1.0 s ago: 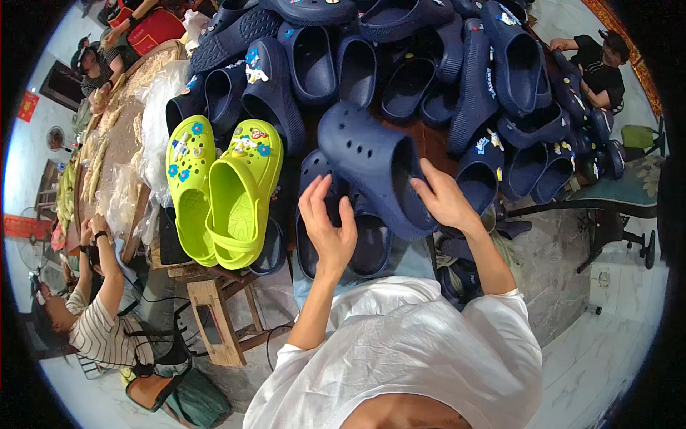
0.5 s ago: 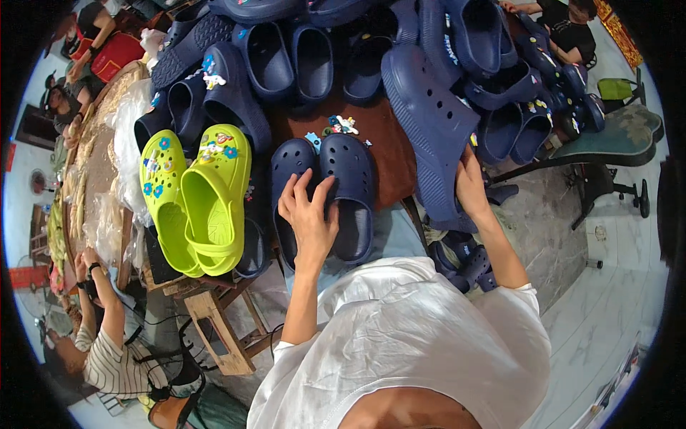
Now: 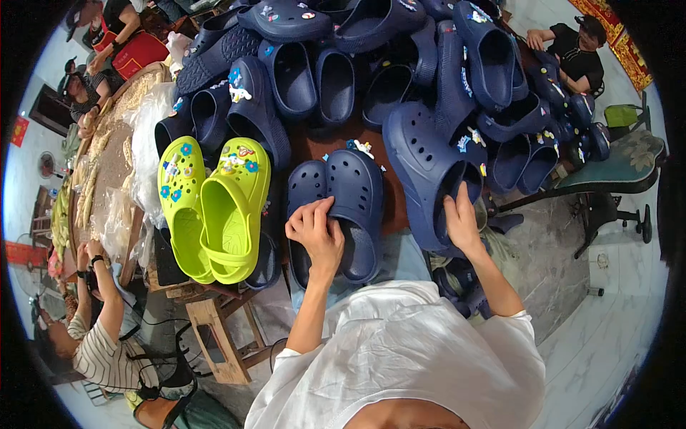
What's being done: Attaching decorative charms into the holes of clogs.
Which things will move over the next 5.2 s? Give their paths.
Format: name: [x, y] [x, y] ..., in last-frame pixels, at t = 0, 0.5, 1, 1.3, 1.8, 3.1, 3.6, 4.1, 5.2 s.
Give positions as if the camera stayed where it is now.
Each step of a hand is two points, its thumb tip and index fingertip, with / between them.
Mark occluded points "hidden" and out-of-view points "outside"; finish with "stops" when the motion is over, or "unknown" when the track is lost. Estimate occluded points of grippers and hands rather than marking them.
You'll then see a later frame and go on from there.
plain navy clog: [431, 174] [396, 132] [439, 177] [417, 187] [407, 190] [409, 192] [411, 191] [408, 193] [404, 207]
left hand: [329, 221]/[331, 200] [332, 222]/[336, 203] [334, 223]/[336, 207] [334, 224]/[334, 204] [334, 229]/[335, 210] [335, 237]/[323, 230] [333, 256]/[322, 249] [334, 242]/[321, 234] [320, 228]/[317, 228]
right hand: [447, 195]/[458, 176] [426, 155]/[431, 142] [460, 209]/[468, 192] [440, 213]/[450, 191] [419, 220]/[434, 192] [414, 226]/[436, 197] [418, 213]/[432, 184] [420, 205]/[430, 177] [400, 232]/[403, 197]

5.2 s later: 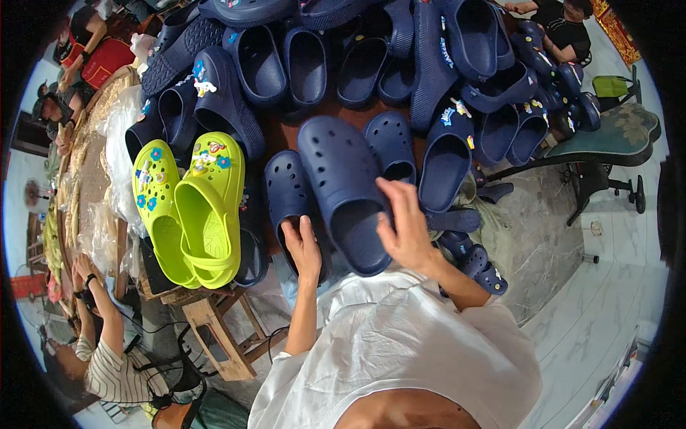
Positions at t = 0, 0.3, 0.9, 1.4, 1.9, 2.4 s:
plain navy clog: [347, 193] [416, 154] [423, 155] stops
plain navy clog: [293, 209] [294, 209] [294, 208] [291, 211] [321, 211] [316, 230]
left hand: [303, 217]/[299, 217] [318, 215]/[300, 210] [315, 215]/[301, 205] [308, 219]/[295, 209] [315, 243]/[294, 222] [326, 268]/[287, 243]
right hand: [385, 215]/[386, 179] [453, 170]/[453, 142] [450, 162]/[456, 140] [473, 181]/[486, 162] [345, 278]/[360, 224] [343, 287]/[350, 244]

